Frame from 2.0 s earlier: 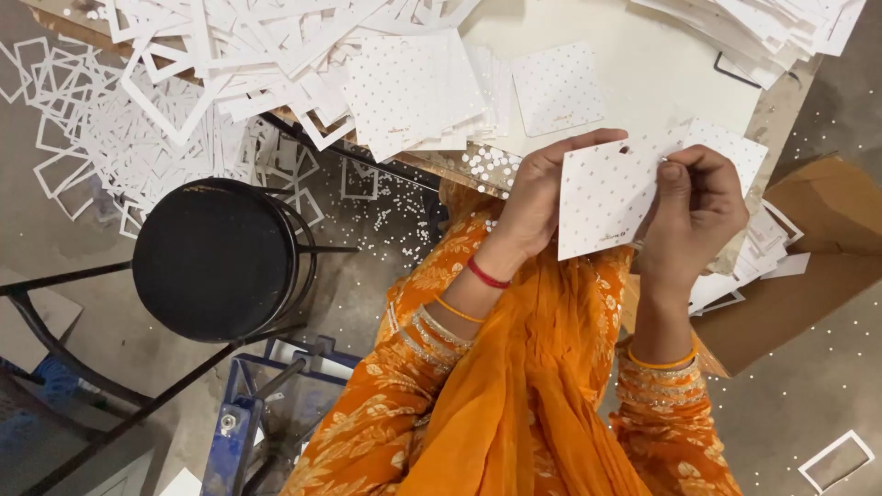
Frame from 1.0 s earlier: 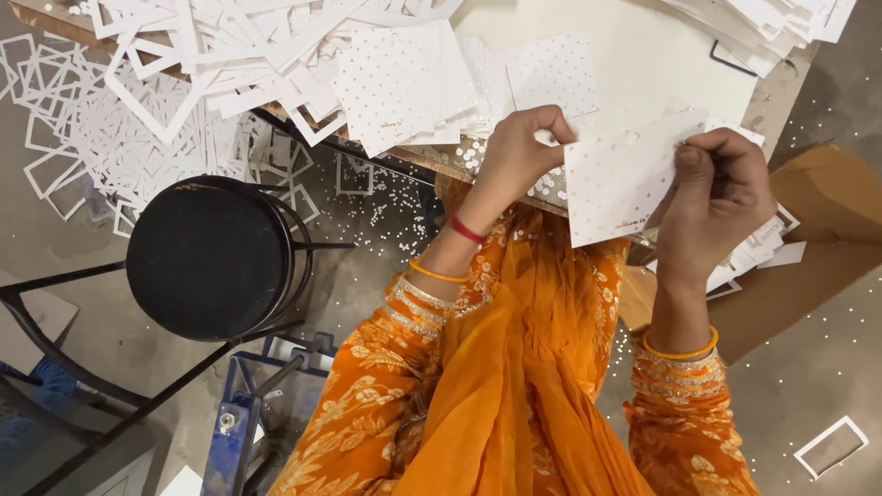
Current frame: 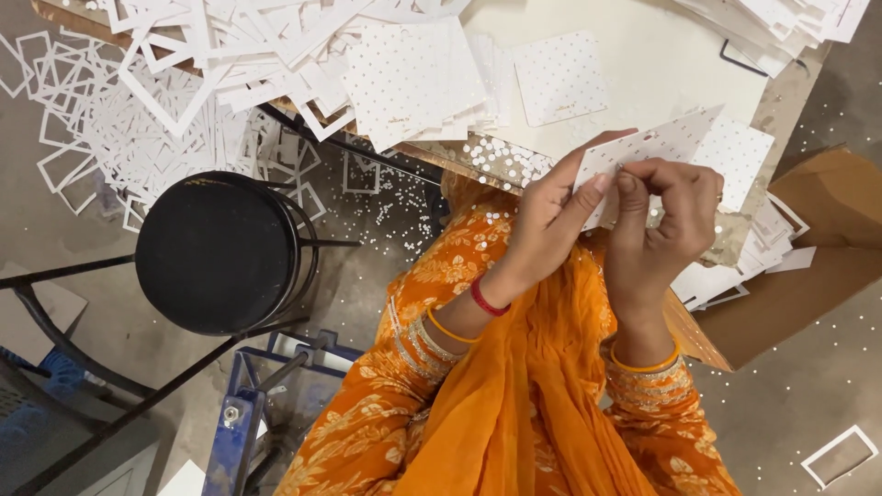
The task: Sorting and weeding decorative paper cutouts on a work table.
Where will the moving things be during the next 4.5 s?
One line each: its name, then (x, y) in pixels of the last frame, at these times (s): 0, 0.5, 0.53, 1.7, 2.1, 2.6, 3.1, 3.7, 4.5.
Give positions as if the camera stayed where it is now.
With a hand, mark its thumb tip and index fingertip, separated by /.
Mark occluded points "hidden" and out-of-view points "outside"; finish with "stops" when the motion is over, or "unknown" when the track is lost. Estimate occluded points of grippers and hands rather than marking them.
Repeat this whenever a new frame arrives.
white polka-dot cards: (642, 156) (637, 152) (635, 150) (617, 188) (623, 179) (606, 173) (428, 79) (403, 79) (403, 79)
white polka-dot cards: (561, 79) (561, 79) (561, 79) (561, 79) (561, 79) (561, 79) (561, 79) (561, 79) (586, 67)
left hand: (603, 179)/(614, 140) (602, 178)/(614, 139) (598, 176)/(609, 137) (590, 189)/(614, 162) (585, 181)/(605, 155) (561, 165)/(583, 134) (400, 75)/(357, 28) (540, 135)/(528, 61) (568, 103)/(527, 79)
right hand: (624, 166)/(628, 171) (623, 163)/(624, 167) (628, 164)/(628, 169) (655, 158)/(652, 168) (666, 164)/(663, 177) (657, 163)/(648, 168) (650, 156)/(649, 153) (627, 133)/(621, 120) (624, 91)/(622, 84)

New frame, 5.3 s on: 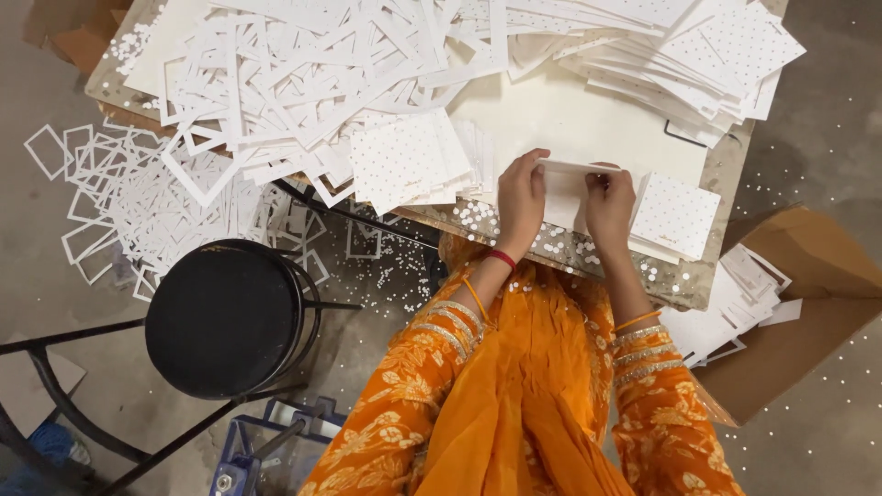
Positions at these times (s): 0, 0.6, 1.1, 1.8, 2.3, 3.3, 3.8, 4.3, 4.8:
white polka-dot cards: (577, 171) (580, 186) (595, 221) (597, 244) (593, 250) (584, 241) (588, 226) (575, 205) (576, 201)
small metal pin: hidden hidden hidden hidden (637, 225) (632, 227) (644, 216) (603, 231) (584, 221)
left hand: (540, 168)/(546, 155) (560, 190)/(560, 174) (579, 216)/(592, 175) (593, 245)/(607, 210) (543, 216)/(597, 194) (585, 209)/(595, 202) (559, 185)/(571, 169) (570, 222)/(574, 189) (573, 234)/(582, 206)
right hand: (592, 173)/(594, 169) (606, 200)/(598, 206) (622, 206)/(634, 209) (617, 223)/(628, 237) (647, 225)/(670, 231) (638, 227)/(650, 246) (645, 219)/(661, 239) (607, 232)/(624, 243) (593, 228)/(610, 238)

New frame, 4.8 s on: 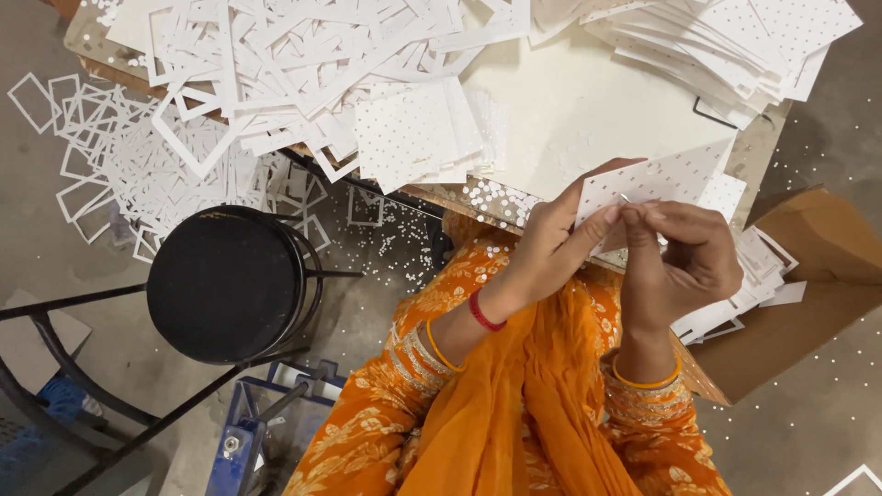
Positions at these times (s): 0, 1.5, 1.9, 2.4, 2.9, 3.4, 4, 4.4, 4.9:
white polka-dot cards: (648, 189) (636, 163) (617, 152) (590, 153) (609, 159) (637, 169) (646, 170) (657, 179) (625, 175)
left hand: (611, 213)/(622, 180) (600, 181)/(603, 144) (588, 157)/(596, 137) (568, 154)/(569, 135) (582, 166)/(588, 143) (603, 192)/(605, 154) (609, 201)/(610, 158) (620, 206)/(638, 169) (594, 198)/(603, 173)
right hand: (634, 207)/(653, 219) (682, 187)/(685, 186) (647, 167)/(641, 165) (614, 176)/(609, 174) (643, 173)/(636, 174) (626, 181)/(640, 178) (624, 184)/(635, 187) (643, 181)/(650, 186) (660, 177)/(670, 172)

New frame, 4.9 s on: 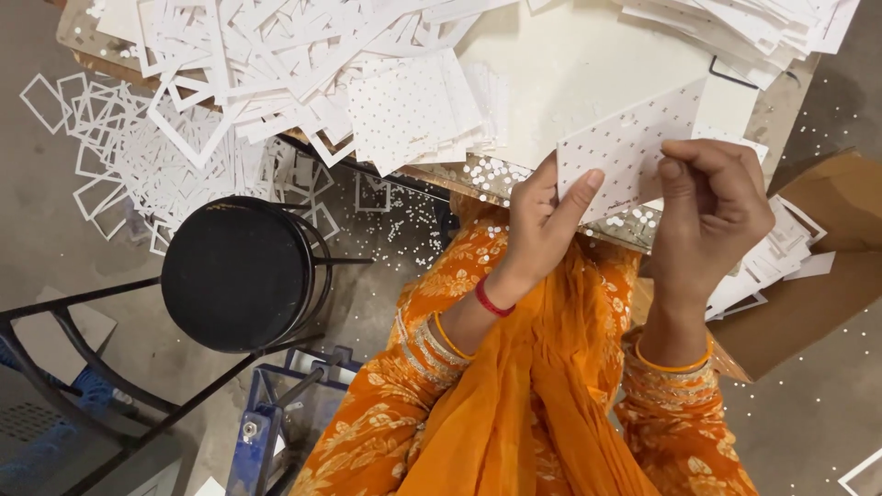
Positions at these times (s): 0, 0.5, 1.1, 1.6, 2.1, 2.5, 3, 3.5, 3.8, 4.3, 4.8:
white polka-dot cards: (627, 152) (620, 172) (628, 180) (603, 165) (611, 159) (473, 96) (423, 91) (419, 118) stops
white polka-dot cards: (713, 160) (713, 160) (713, 160) (713, 160) (713, 160) (713, 160) (713, 160) (713, 160) (713, 160) (732, 165) (771, 172)
small metal pin: hidden (656, 156) (663, 156) (669, 156) (676, 156) hidden hidden hidden hidden hidden hidden
left hand: (594, 177)/(603, 151) (592, 195)/(605, 141) (607, 201)/(636, 153) (563, 181)/(580, 150) (576, 170)/(580, 117) (460, 103)/(406, 61) (394, 95)/(349, 60) (447, 111)/(418, 68) (645, 188)/(645, 158) (668, 198)/(659, 160) (679, 184)/(672, 173)
right hand: (663, 152)/(673, 146) (666, 156)/(715, 174) (661, 160)/(683, 193) (671, 153)/(710, 169) (678, 157)/(714, 177) (677, 172)/(701, 176) (675, 230)/(687, 230) (699, 231)/(713, 221) (740, 196)/(747, 183) (735, 196)/(741, 185) (749, 206)/(748, 202)

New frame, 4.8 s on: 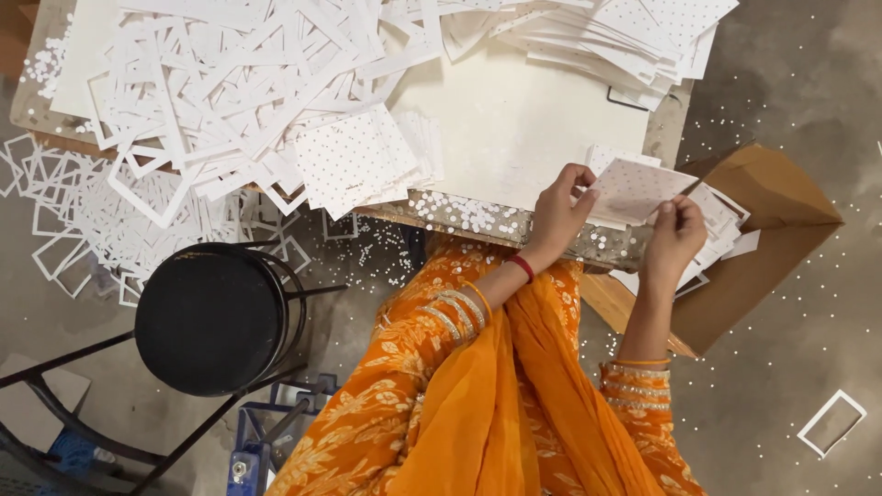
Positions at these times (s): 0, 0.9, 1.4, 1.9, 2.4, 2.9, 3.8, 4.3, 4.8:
white polka-dot cards: (641, 192) (643, 187) (636, 184) (640, 197) (652, 204) (628, 199) (613, 199) (609, 198) (613, 211)
left hand: (598, 192)/(591, 183) (596, 190)/(603, 169) (602, 198)/(608, 193) (601, 213)/(611, 197) (618, 214)/(647, 176) (593, 215)/(599, 197) (588, 220)/(600, 167) (586, 216)/(593, 181) (598, 172)/(614, 163)
right hand: (666, 203)/(664, 200) (662, 205)/(665, 200) (673, 195)/(699, 187) (655, 190)/(696, 205) (653, 193)/(684, 207) (654, 193)/(703, 211) (631, 173)/(660, 191) (668, 178)/(703, 192) (670, 183)/(695, 210)

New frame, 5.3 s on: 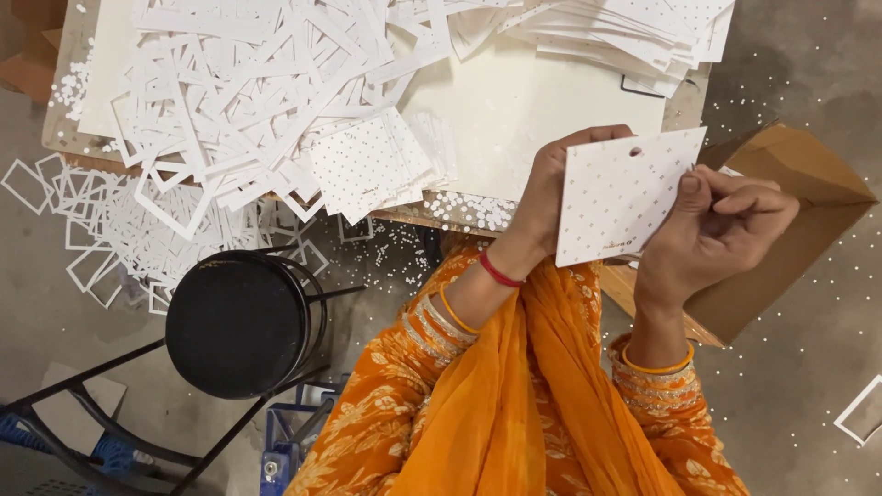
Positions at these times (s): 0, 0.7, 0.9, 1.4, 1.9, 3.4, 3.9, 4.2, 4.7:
white polka-dot cards: (627, 196) (634, 190) (636, 200) (650, 168) (641, 155) (626, 156) (629, 155) (624, 152) (444, 101)
left hand: (609, 152)/(632, 139) (614, 138)/(628, 133) (606, 137)/(612, 119) (607, 187)/(609, 125) (597, 181)/(601, 147) (581, 170)/(589, 145) (585, 172)/(583, 129) (578, 169)/(566, 116) (431, 136)/(407, 110)
right hand: (699, 170)/(725, 199) (700, 151)/(724, 181) (694, 154)/(731, 176) (727, 143)/(746, 177) (630, 165)/(676, 186) (668, 150)/(710, 158) (672, 152)/(719, 172) (668, 149)/(704, 169) (677, 160)/(711, 163)

